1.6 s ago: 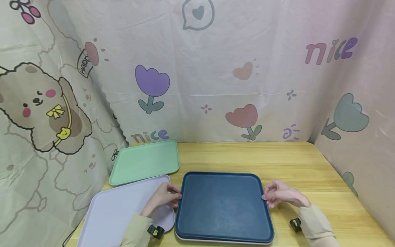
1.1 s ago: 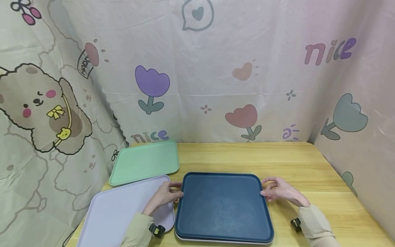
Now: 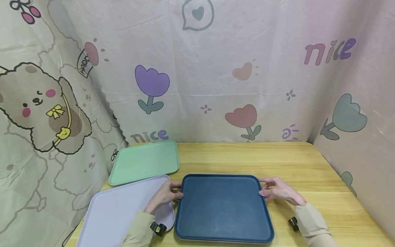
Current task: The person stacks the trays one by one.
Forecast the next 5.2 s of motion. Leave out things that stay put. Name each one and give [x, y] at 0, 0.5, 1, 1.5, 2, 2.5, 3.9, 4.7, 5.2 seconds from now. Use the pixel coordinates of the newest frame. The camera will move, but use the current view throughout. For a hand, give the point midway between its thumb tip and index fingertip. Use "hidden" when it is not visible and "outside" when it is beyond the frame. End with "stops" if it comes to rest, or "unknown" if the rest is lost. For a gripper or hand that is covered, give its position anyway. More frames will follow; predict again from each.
left hand: [180, 193] [180, 194] [180, 194] [180, 194] [176, 192] [169, 189] [118, 190] [105, 198] [96, 203]
right hand: [256, 188] [256, 188] [256, 188] [256, 189] [255, 185] [253, 180] [200, 178] [167, 177] [161, 181]

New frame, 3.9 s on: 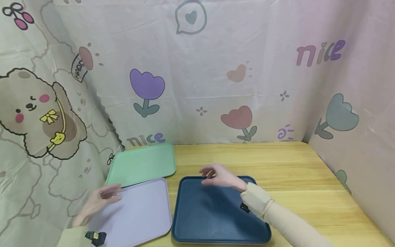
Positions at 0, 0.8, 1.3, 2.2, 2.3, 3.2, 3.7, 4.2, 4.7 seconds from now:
lavender tray: [127, 216] [127, 216] [127, 216] [129, 213] [128, 211] [130, 199] [133, 192] [152, 184] [170, 183]
left hand: [114, 194] [101, 202] [92, 208] [80, 204] [79, 202] [80, 191] [83, 184] [103, 175] [122, 173]
right hand: [196, 180] [163, 179] [158, 184] [163, 185] [164, 182] [161, 168] [165, 159] [181, 153] [200, 154]

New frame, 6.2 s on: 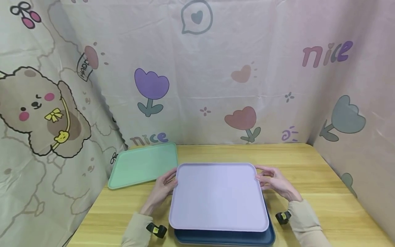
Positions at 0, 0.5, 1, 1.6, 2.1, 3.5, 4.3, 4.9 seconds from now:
lavender tray: [218, 196] [221, 200] [222, 202] [223, 206] stops
left hand: [173, 176] [176, 179] [177, 181] [178, 183] stops
right hand: [253, 174] [255, 178] [255, 180] [254, 184] stops

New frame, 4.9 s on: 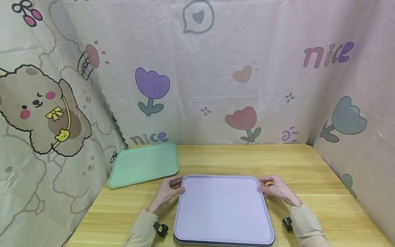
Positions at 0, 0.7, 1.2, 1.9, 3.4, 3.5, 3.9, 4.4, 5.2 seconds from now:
mint green tray: [145, 165] [145, 165] [145, 165] [145, 165] [153, 165] [155, 165] [164, 164] [176, 163] [197, 161]
left hand: [179, 185] [176, 183] [154, 174] [114, 174] [110, 182] [112, 183] [123, 181] [135, 179] [157, 173]
right hand: [254, 187] [254, 187] [254, 187] [254, 187] [258, 184] [258, 184] [259, 184] [260, 182] [256, 176]

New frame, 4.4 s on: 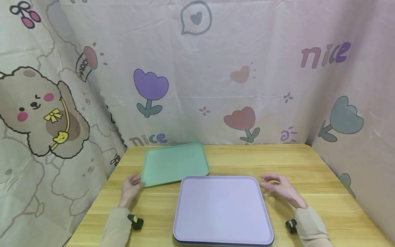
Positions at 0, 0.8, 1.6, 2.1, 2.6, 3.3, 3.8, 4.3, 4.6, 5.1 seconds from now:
mint green tray: [175, 164] [196, 162] [211, 160] [213, 160] [214, 160] [214, 160] [215, 157] [216, 154] [218, 154] [220, 157]
left hand: [135, 180] [156, 174] [173, 171] [175, 165] [177, 167] [177, 168] [178, 165] stops
right hand: [259, 182] [255, 176] [251, 168] [247, 163] [244, 165] [244, 166] [245, 163] [248, 158] [249, 158] [252, 159]

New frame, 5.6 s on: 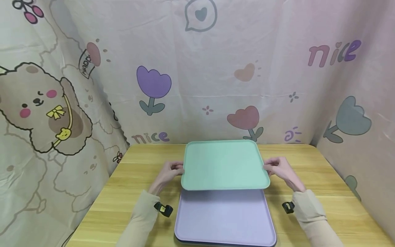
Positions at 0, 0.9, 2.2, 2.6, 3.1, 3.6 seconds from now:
mint green tray: [224, 165] [226, 187] [223, 197] [225, 203] [225, 206] [225, 208]
left hand: [181, 169] [181, 187] [181, 175] [181, 179] [181, 181] [181, 182]
right hand: [261, 167] [265, 189] [254, 177] [256, 182] [257, 184] [257, 186]

